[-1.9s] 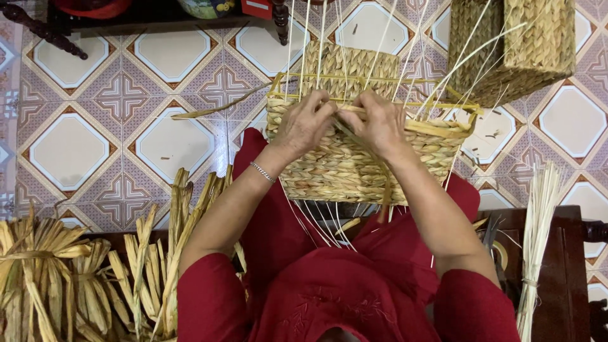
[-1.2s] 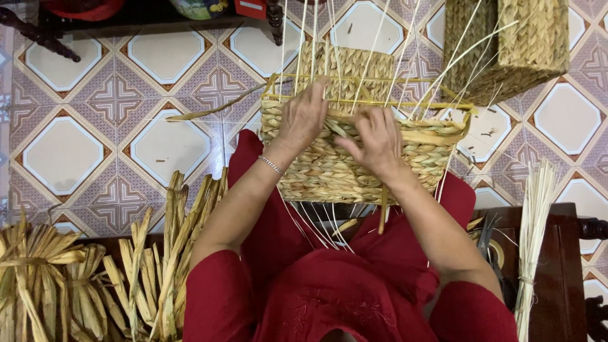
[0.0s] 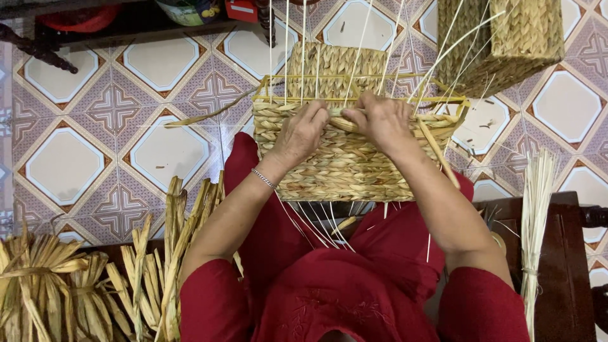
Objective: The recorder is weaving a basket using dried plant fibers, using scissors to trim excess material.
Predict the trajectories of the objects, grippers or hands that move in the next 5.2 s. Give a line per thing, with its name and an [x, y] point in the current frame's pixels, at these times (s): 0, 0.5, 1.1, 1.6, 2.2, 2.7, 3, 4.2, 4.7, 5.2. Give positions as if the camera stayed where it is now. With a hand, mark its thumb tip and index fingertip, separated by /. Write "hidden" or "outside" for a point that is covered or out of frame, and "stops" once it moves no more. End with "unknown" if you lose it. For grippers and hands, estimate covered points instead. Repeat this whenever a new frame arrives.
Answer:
left hand: [323, 115]/[322, 116] [324, 101]/[322, 77] [331, 109]/[342, 102] [343, 122]/[337, 118] [330, 108]/[329, 109] [337, 103]/[337, 95] [344, 112]/[343, 112] [332, 70]/[327, 66] [340, 112]/[343, 113] [328, 114]/[338, 112]
right hand: [344, 116]/[361, 112] [377, 134]/[388, 140] [382, 145]/[388, 142] [380, 106]/[396, 111] [356, 118]/[373, 117] [389, 156]/[400, 148] [411, 135]/[414, 134] [354, 129]/[350, 121] [349, 123]/[341, 121] [350, 119]/[346, 117]

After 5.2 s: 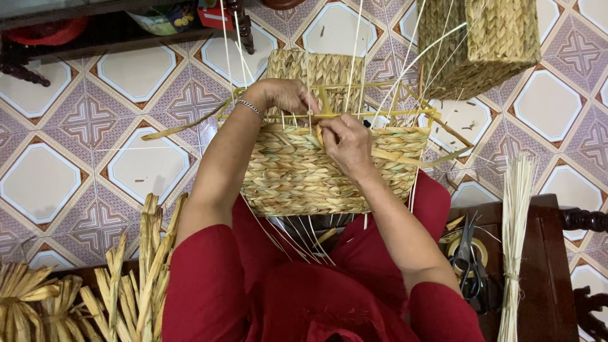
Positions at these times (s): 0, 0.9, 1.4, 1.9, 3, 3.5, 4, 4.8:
left hand: [307, 122]/[317, 119] [305, 61]/[308, 43] [316, 132]/[324, 103] [324, 126]/[327, 95] [342, 111]/[343, 108] [331, 106]/[334, 104] [318, 120]/[324, 112] [323, 119]/[327, 116]
right hand: [328, 127]/[324, 125] [321, 130]/[317, 118] [332, 116]/[332, 105] [343, 109]/[340, 100] [362, 113]/[362, 107] [371, 127]/[378, 111] [344, 125]/[343, 119] [393, 130]/[383, 132]

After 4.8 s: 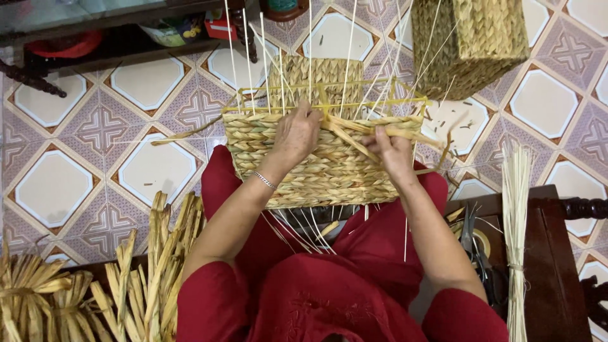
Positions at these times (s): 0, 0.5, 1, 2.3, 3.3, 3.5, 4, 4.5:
left hand: [315, 120]/[318, 117] [319, 121]/[333, 114] [331, 115]/[332, 113] [336, 109]/[342, 108] [343, 116]/[344, 114] [341, 120]/[339, 121] [334, 104]/[343, 82] [345, 123]/[364, 111]
right hand: [381, 126]/[372, 130] [387, 116]/[401, 116] [400, 110]/[411, 110] [373, 129]/[383, 124] [370, 122]/[377, 121] [359, 113]/[376, 110] [367, 137]/[377, 125] [387, 112]/[399, 110]

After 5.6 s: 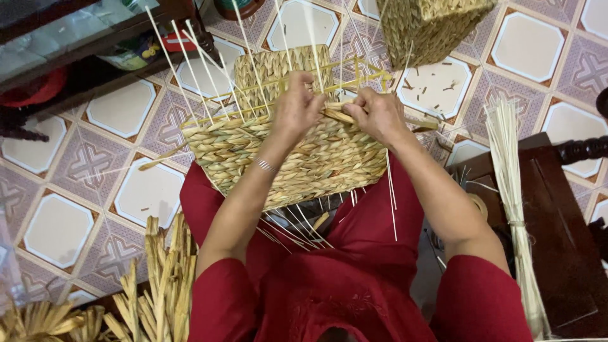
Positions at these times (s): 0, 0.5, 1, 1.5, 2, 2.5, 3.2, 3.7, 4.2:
partly woven basket: [287, 150] [299, 146] [300, 149] [297, 149] [298, 148] [300, 152] [291, 146] [289, 144] [276, 160]
left hand: [319, 97]/[309, 86] [260, 181]/[252, 170] [226, 246]/[223, 238] [187, 277]/[187, 272] [174, 257]/[175, 255] [211, 159]/[214, 159] [257, 146]/[259, 150] [272, 141]/[274, 142] [305, 105]/[300, 108]
right hand: [346, 107]/[358, 109] [349, 103]/[363, 104] [347, 104]/[362, 103] [344, 105]/[361, 106] [346, 103]/[361, 104] [370, 119]/[384, 116] [371, 158]/[379, 155] [380, 142]/[385, 143] [343, 115]/[346, 113]

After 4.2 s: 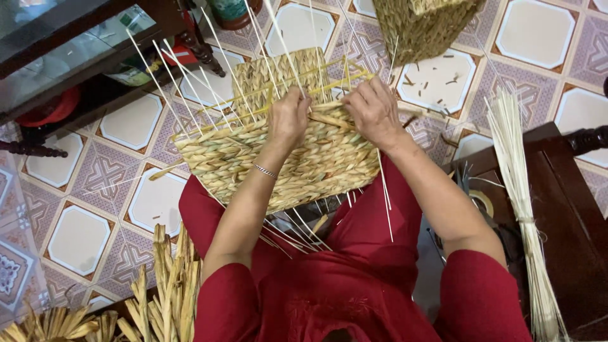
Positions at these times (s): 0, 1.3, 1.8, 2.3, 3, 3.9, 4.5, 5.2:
left hand: [309, 96]/[305, 100] [329, 103]/[327, 90] [318, 99]/[316, 100] [323, 90]/[321, 77] [344, 115]/[339, 105] [321, 85]/[320, 74] [327, 102]/[344, 78] [344, 89]/[345, 84]
right hand: [346, 104]/[348, 101] [357, 88]/[361, 95] [342, 91]/[354, 87] [354, 114]/[364, 94] [360, 65]/[371, 65] [355, 98]/[363, 92] [349, 90]/[354, 86] [366, 86]/[368, 88]

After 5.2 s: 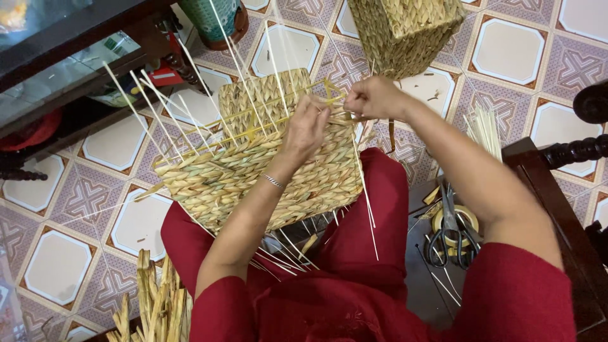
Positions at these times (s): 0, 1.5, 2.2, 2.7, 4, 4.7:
partly woven basket: [264, 171] [275, 166] [272, 176] [259, 175] stops
large dark metal scissors: [450, 226] [450, 226] [450, 226] [450, 226] [445, 227] [358, 238]
long dried fiber strand: hidden hidden [232, 229] [291, 233] [344, 238] [343, 232]
left hand: [326, 114]/[327, 109] [151, 299]/[142, 302] [219, 244]/[225, 237] [295, 228]/[297, 226] [330, 191]/[332, 191] [318, 186]/[324, 186]
right hand: [348, 110]/[350, 112] [354, 107]/[360, 111] [343, 146]/[346, 137] [334, 179]/[337, 185] [435, 251]/[464, 231] [358, 261]/[375, 222]

